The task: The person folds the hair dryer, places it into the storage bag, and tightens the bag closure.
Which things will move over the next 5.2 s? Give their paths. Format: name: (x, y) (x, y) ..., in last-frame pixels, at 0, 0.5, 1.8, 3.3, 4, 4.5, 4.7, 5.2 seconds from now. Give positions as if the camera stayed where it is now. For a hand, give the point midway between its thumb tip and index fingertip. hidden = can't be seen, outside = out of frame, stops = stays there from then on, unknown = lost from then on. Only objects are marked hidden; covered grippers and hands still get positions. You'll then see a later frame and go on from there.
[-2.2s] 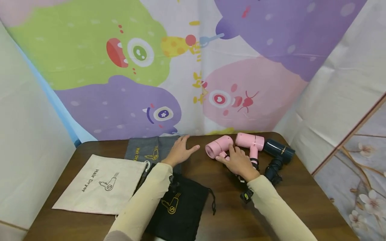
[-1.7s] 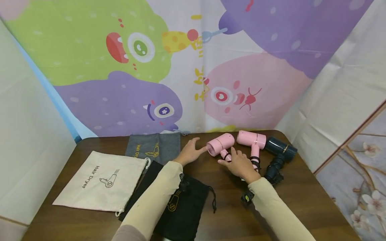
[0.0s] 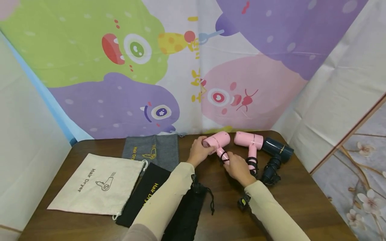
pink folding hair dryer: (219, 144) (217, 143) (213, 155) (194, 146) (194, 146) (194, 151) stops
left hand: (208, 141) (207, 139) (200, 147) (185, 139) (186, 137) (188, 142) stops
right hand: (223, 158) (223, 156) (217, 162) (212, 158) (208, 154) (206, 157) stops

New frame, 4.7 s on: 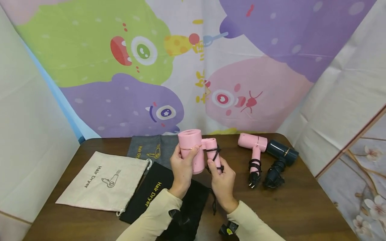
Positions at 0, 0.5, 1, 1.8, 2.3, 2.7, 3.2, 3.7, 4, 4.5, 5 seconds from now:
left hand: (192, 142) (190, 141) (189, 143) (187, 146) (187, 150) (186, 150) (184, 149) (181, 147) (180, 147) (182, 149) (182, 150)

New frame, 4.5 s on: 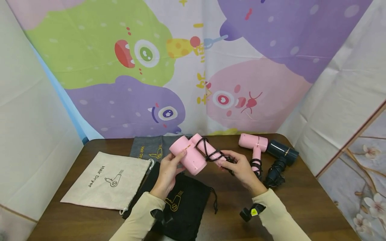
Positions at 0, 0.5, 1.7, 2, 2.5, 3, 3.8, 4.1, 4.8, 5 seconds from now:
pink folding hair dryer: (195, 153) (195, 155) (204, 155) (205, 155) (208, 156) (213, 160) (219, 170) (219, 173) (215, 182) (214, 183)
black drawstring bag: (170, 203) (170, 203) (170, 203) (170, 203) (170, 203) (169, 202) (171, 192) (171, 190) stops
left hand: (183, 148) (184, 149) (194, 169) (197, 185) (199, 204) (196, 202) (186, 171) (184, 166) stops
right hand: (217, 156) (215, 158) (223, 157) (224, 156) (227, 157) (231, 161) (237, 169) (238, 169) (233, 175) (231, 176)

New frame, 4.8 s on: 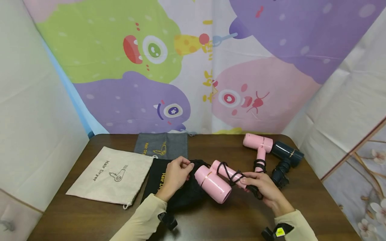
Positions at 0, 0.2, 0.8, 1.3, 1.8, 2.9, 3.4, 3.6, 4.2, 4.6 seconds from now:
pink folding hair dryer: (219, 181) (217, 182) (211, 188) (208, 188) (210, 181) (207, 181) (208, 182) (209, 179) (210, 173) (209, 176)
left hand: (190, 162) (191, 163) (194, 163) (199, 167) (203, 169) (204, 168) (205, 169) (205, 169) stops
right hand: (237, 175) (235, 176) (227, 178) (218, 178) (209, 177) (208, 177) (207, 179) (209, 173) (210, 172) (210, 176)

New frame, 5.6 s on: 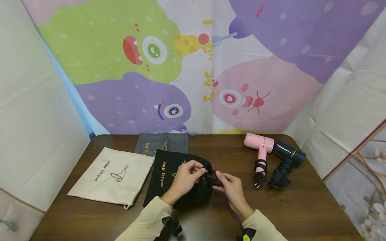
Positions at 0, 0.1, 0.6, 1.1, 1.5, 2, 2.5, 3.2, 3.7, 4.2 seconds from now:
black drawstring bag: (179, 179) (179, 179) (175, 177) (169, 175) (167, 176) (170, 181) (171, 178) (176, 175) (175, 175) (173, 171)
left hand: (202, 167) (202, 167) (207, 168) (201, 173) (200, 178) (189, 206) (185, 198) (200, 197) (195, 187) (184, 172)
right hand: (212, 171) (211, 172) (201, 175) (198, 177) (196, 179) (196, 176) (205, 172) (213, 175) (217, 172) (222, 166)

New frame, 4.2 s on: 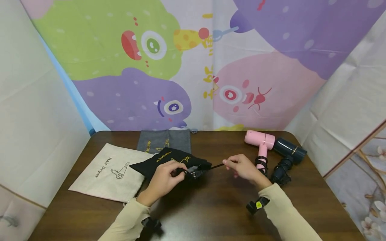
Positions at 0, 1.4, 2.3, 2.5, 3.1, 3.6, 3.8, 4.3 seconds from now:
black drawstring bag: (173, 168) (181, 174) (202, 163) (202, 163) (207, 161) (208, 159) (209, 158) (209, 153)
left hand: (184, 169) (159, 149) (138, 127) (132, 127) (122, 124) (120, 127) (119, 127) (126, 117)
right hand: (222, 163) (236, 151) (263, 132) (275, 130) (295, 124) (295, 120) (300, 124) (299, 112)

